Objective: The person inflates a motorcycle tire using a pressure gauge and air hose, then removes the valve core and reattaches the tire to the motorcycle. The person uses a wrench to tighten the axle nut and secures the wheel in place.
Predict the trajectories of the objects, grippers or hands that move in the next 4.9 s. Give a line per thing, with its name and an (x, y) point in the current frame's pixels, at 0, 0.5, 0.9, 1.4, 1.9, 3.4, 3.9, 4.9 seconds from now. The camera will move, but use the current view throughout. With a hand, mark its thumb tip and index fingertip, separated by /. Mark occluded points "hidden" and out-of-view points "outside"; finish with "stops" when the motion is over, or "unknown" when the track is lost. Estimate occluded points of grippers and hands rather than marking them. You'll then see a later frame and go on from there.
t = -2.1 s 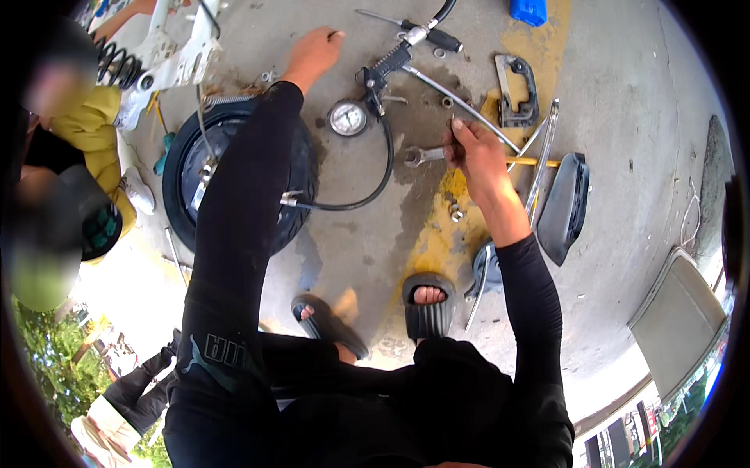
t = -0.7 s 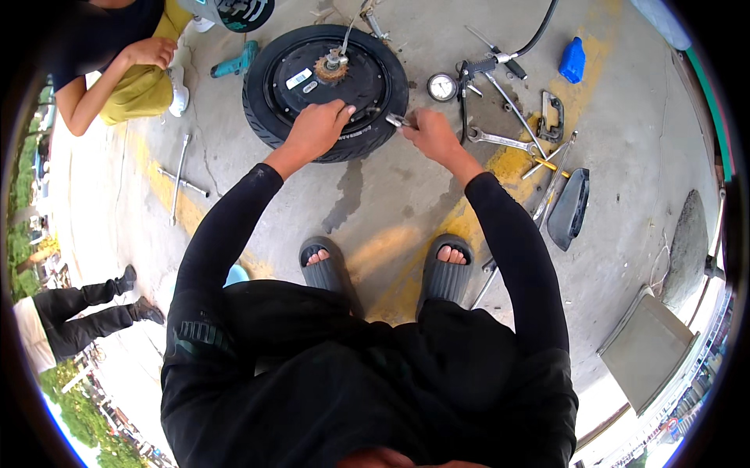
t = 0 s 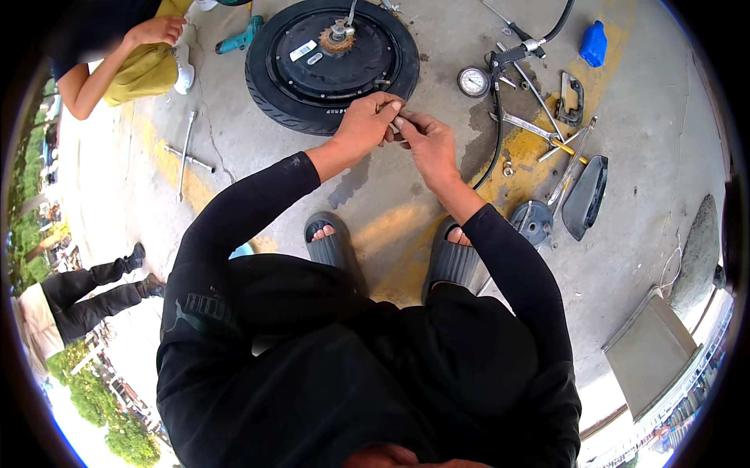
small metal valve core tool: (395, 124) (404, 100) (405, 107) (391, 87) (387, 89) (418, 92) (414, 83) (398, 90)
left hand: (399, 104)/(402, 106) (380, 83)/(379, 76) (383, 90)/(384, 84) (381, 86)/(382, 81) (383, 91)/(383, 83) stops
right hand: (397, 119)/(395, 116) (410, 93)/(405, 95) (411, 100)/(404, 103) (397, 84)/(392, 88) (391, 83)/(389, 90) (426, 88)/(423, 87) (415, 83)/(409, 81) (398, 92)/(401, 89)

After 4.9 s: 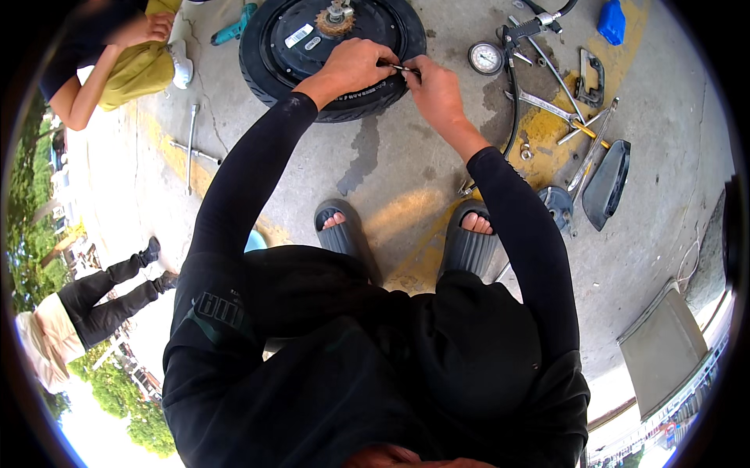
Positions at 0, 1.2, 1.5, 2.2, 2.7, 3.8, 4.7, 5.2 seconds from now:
right hand: (405, 71)/(409, 67) (409, 73)/(413, 66) (412, 69)/(415, 63) (414, 71)/(418, 68) (410, 61)/(412, 80) (409, 63)/(419, 80) (402, 74)/(421, 71) (407, 66)/(420, 80)

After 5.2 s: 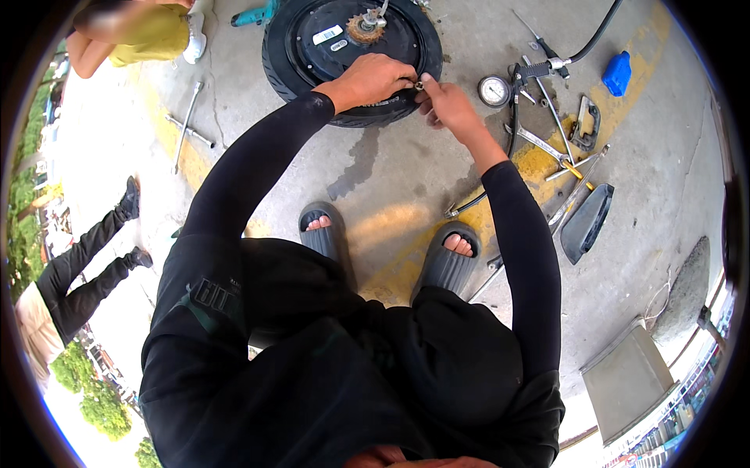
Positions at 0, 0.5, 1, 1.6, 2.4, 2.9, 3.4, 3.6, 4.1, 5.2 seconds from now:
tire inflator with pressure gauge and hose: (516, 77) (516, 77) (516, 77) (516, 77) (516, 81) (523, 79) (518, 76) (518, 74) (518, 77) (520, 117)
small metal valve core tool: (418, 85) (418, 85) (418, 82) (418, 83) (529, 176) stops
left hand: (409, 84)/(411, 79) (409, 81)/(411, 77) (404, 83)/(410, 76) (401, 80)/(406, 74) (396, 80)/(396, 72) (401, 80)/(403, 72) (397, 83)/(398, 78) (398, 86)/(399, 81) (412, 93)/(417, 84) (418, 95)/(420, 89)
right hand: (419, 83)/(428, 99) (418, 91)/(431, 89) (421, 84)/(429, 86) (419, 81)/(423, 86) (451, 207)/(446, 202) (437, 95)/(442, 89) (424, 93)/(428, 89) (423, 92)/(428, 89) (412, 92)/(420, 84) (543, 115)/(537, 104)

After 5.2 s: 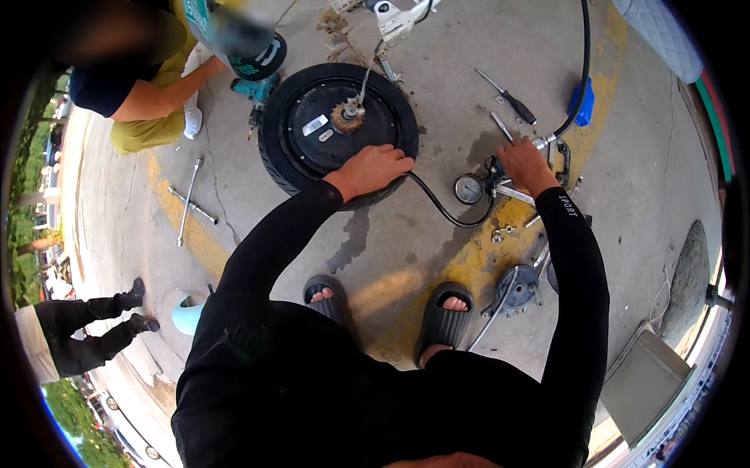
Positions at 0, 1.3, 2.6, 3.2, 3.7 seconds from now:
right hand: (515, 167)/(508, 158) (498, 157)/(501, 158) stops

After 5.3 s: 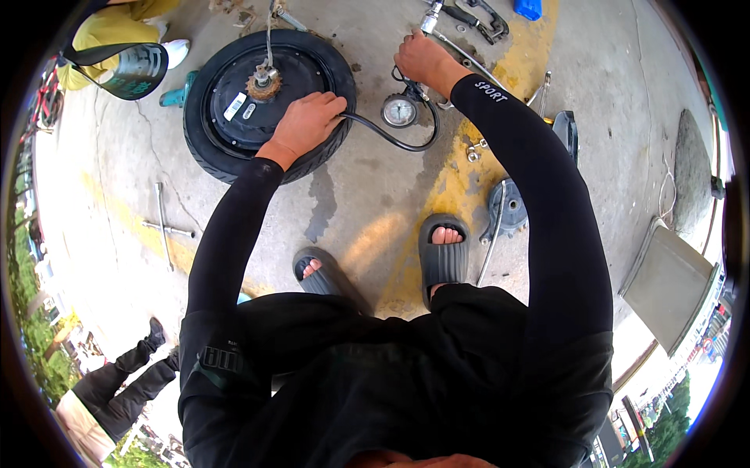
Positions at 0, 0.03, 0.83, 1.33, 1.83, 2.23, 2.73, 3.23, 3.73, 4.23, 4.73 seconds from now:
tire inflator with pressure gauge and hose: (412, 88) (413, 86) (448, 69) (451, 72) (451, 72) (453, 74) (451, 73) (453, 78) stops
right hand: (407, 64)/(412, 61) (407, 63)/(412, 60) (458, 49)/(455, 44) (462, 49)/(458, 45) (467, 51)/(462, 47) (475, 55)/(459, 41) (472, 53)/(458, 39) (469, 54)/(462, 47) (471, 60)/(461, 51) stops

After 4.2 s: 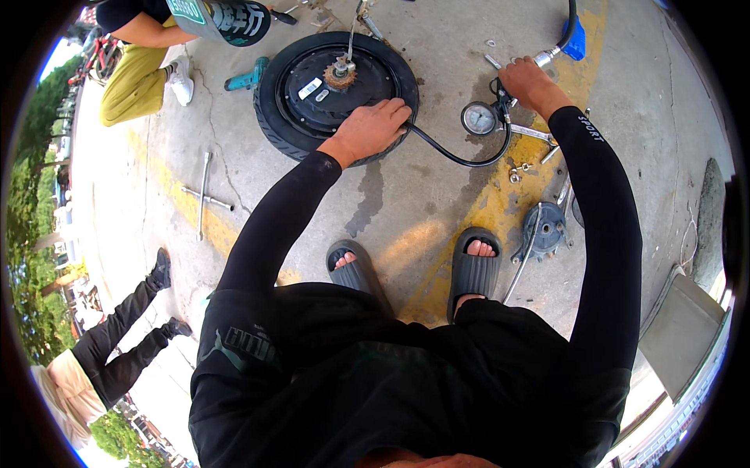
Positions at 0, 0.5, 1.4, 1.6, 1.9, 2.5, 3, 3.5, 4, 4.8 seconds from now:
tire inflator with pressure gauge and hose: (502, 102) (501, 103) (500, 104) (499, 104) (500, 105) (628, 176) (616, 174) (614, 162) stops
left hand: (406, 132)/(406, 118) (423, 163)/(424, 147) (403, 130)/(402, 118) (399, 130)/(402, 117) (396, 131)/(406, 118) (568, 277)/(571, 259) (550, 184)/(555, 172) (537, 162)/(536, 159) (401, 149)/(403, 160) (371, 105)/(374, 104)
right hand: (520, 89)/(511, 81) (519, 89)/(511, 81) (505, 85)/(510, 85) (503, 82)/(508, 84) (498, 92)/(506, 86) (604, 137)/(626, 142) (598, 138)/(604, 130) (549, 158)/(549, 145) (468, 176)/(445, 171) (589, 321)/(456, 243)

